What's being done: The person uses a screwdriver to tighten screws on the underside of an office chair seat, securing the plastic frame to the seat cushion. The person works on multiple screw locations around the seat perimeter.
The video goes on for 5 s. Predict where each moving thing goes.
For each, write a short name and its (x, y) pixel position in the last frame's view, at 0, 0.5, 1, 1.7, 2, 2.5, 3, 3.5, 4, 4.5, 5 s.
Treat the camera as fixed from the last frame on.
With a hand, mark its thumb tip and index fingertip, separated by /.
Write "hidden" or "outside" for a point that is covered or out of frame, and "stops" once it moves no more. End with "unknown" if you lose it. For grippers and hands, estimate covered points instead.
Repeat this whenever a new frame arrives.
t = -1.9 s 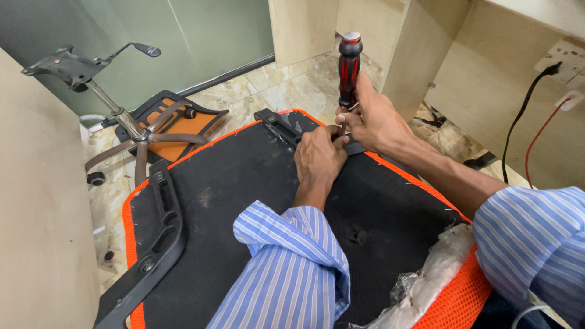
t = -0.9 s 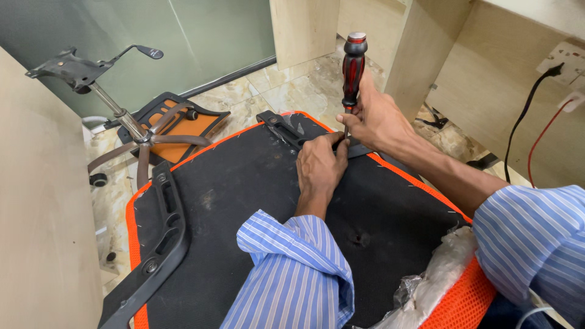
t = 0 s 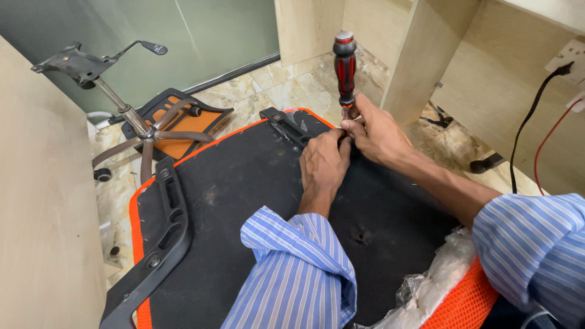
red and black screwdriver: (346, 84) (375, 84) (360, 84) (345, 82) (357, 79) (358, 79) (342, 85) (334, 80) (369, 86) (375, 99) (370, 99)
left hand: (349, 137)/(344, 135) (345, 141)/(339, 121) (346, 141)/(341, 127) (347, 142)/(337, 123) (348, 142)/(345, 129) (348, 143)/(343, 127) (346, 142)/(340, 126) (346, 143)/(337, 123) (353, 150)/(338, 136) (356, 155)/(339, 143) (357, 155)/(340, 139)
right hand: (346, 122)/(351, 113) (357, 120)/(362, 109) (347, 123)/(358, 114) (344, 127)/(352, 114) (349, 125)/(359, 115) (348, 124)/(359, 115) (343, 128)/(350, 117) (344, 129)/(344, 119) (353, 126)/(358, 117) (362, 124)/(363, 119) (359, 127)/(359, 120)

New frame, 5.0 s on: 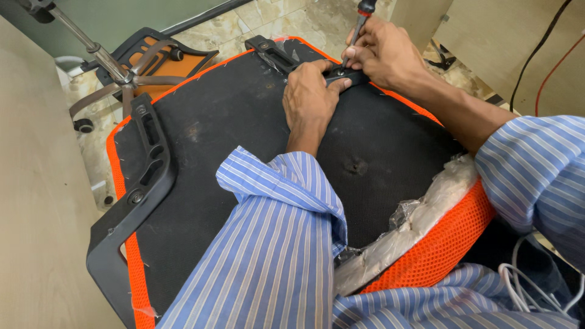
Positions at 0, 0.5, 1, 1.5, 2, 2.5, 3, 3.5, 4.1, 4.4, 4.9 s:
red and black screwdriver: (364, 14) outside outside outside outside outside outside outside outside outside outside
left hand: (348, 82)/(329, 66) (347, 34)/(336, 23) (340, 26)/(339, 33) (336, 31)/(331, 40) (337, 39)/(333, 46) (342, 44)/(334, 51) (341, 42)/(334, 51) (339, 46)/(332, 62) (340, 48)/(333, 64) stops
right hand: (352, 51)/(351, 42) (350, 51)/(350, 48) outside outside outside outside outside outside outside outside outside

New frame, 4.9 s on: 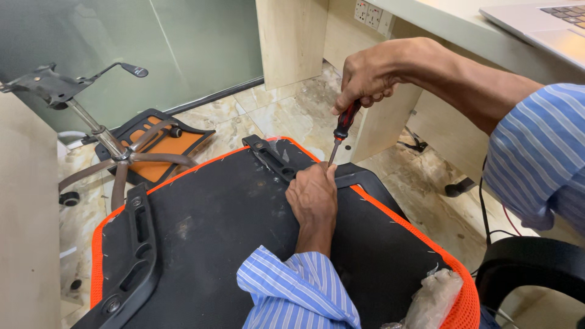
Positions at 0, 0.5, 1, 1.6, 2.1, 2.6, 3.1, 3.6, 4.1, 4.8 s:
red and black screwdriver: (344, 124) (338, 126) (337, 125) (328, 122) (328, 131) (339, 121) (328, 130) (335, 126) (333, 124) (333, 134)
right hand: (334, 115)/(359, 115) (330, 118)/(350, 116) (337, 127)/(342, 122) (337, 127)/(313, 125) (328, 137)/(318, 129) (328, 116)/(356, 113) (323, 131)/(342, 107) (330, 127)/(355, 111) (337, 133)/(334, 123) (348, 136)/(321, 135)

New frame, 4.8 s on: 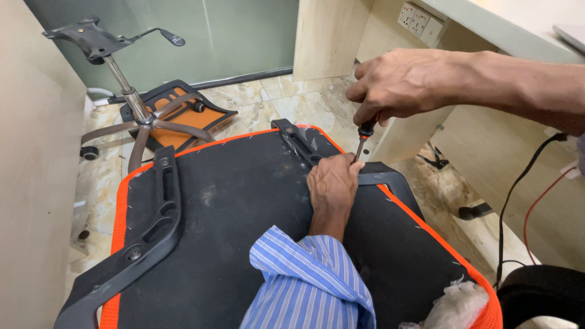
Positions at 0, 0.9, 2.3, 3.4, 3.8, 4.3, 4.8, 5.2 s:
red and black screwdriver: (367, 128) (354, 112) (155, 180) (116, 183) (151, 174) (127, 170) (106, 169) (112, 165)
left hand: (363, 162)/(355, 161) (358, 157)/(350, 158) (146, 255)/(132, 244) (139, 246)/(132, 238) (136, 248)/(131, 239) (140, 248)/(131, 237) (142, 248)/(132, 238) (142, 240)/(131, 234)
right hand: (385, 131)/(357, 126) (344, 112)/(349, 62) (143, 171)/(169, 118) (103, 190)/(110, 125) (133, 173)/(170, 125) (112, 167)/(122, 108) (80, 179)/(96, 115) (87, 172)/(100, 109)

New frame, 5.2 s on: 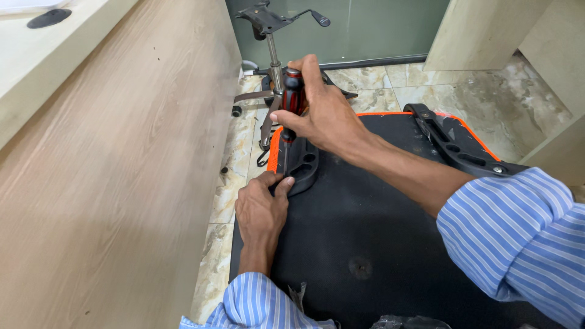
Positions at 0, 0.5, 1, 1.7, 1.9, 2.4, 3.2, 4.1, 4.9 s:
red and black screwdriver: (291, 114) (287, 117) (286, 113) (283, 121) (281, 120) (260, 124) (280, 134) (286, 121) (269, 121)
left hand: (291, 181)/(280, 175) (287, 170)/(283, 164) stops
right hand: (275, 116)/(295, 68) (272, 118)/(280, 75) (269, 117)/(271, 78) (280, 66)/(273, 95) (276, 65)/(270, 98) (236, 74)/(238, 110) (269, 64)/(264, 63) (251, 108)/(310, 96) (276, 132)/(274, 117)

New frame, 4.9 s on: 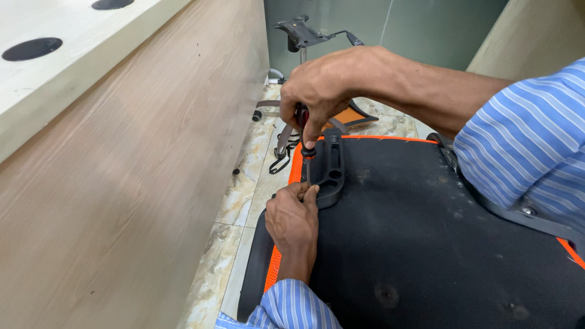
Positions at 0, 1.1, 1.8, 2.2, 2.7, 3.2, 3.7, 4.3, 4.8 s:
red and black screwdriver: (305, 135) (318, 135) (298, 144) (315, 138) (321, 141) (313, 139) (309, 140) (316, 143) (310, 147)
right hand: (313, 147)/(312, 133) (304, 126)/(337, 112) (306, 143)/(292, 141) (297, 126)/(315, 113) (304, 137)/(351, 124) (325, 144)/(316, 132) (324, 137)/(301, 135) (313, 139)/(318, 125) (323, 140)/(322, 140)

